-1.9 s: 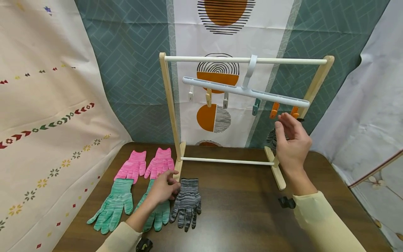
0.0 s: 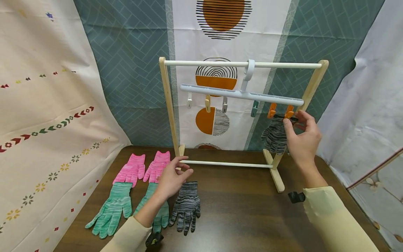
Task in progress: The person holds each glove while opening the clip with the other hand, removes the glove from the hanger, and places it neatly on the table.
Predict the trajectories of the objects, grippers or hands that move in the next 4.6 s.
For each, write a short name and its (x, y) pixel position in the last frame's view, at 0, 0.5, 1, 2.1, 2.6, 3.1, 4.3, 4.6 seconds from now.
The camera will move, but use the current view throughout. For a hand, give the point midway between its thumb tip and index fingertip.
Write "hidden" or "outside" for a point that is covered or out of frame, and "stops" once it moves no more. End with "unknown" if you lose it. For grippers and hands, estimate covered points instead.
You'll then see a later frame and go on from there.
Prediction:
grey striped knit glove: (276, 136) (276, 136) (276, 141) (265, 153) (261, 157) (259, 159) stops
pale blue clip hanger: (243, 94) (242, 94) (244, 95) (236, 96) (231, 96) stops
left hand: (189, 164) (197, 162) (210, 156) (245, 142) (255, 139) (256, 143) (254, 146) (253, 146)
right hand: (291, 114) (288, 114) (288, 116) (275, 127) (269, 129) stops

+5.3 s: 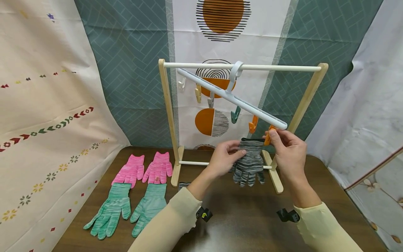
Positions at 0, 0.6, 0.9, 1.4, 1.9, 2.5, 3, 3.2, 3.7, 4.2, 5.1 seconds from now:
grey striped knit glove: (249, 162) (240, 166) (236, 169) (230, 173) (225, 179) (221, 186) (219, 192) (219, 194) (220, 197) (220, 201) (220, 207)
pale blue clip hanger: (230, 97) (236, 97) (239, 98) (242, 97) stops
left hand: (243, 148) (232, 151) (229, 154) (224, 158) (219, 162) (215, 168) (213, 175) (213, 176) (213, 179) (214, 183) (214, 189)
right hand: (269, 130) (277, 128) (282, 126) (286, 123) (291, 118) (293, 116) (292, 117) (293, 118) (294, 122) (296, 132) (288, 158)

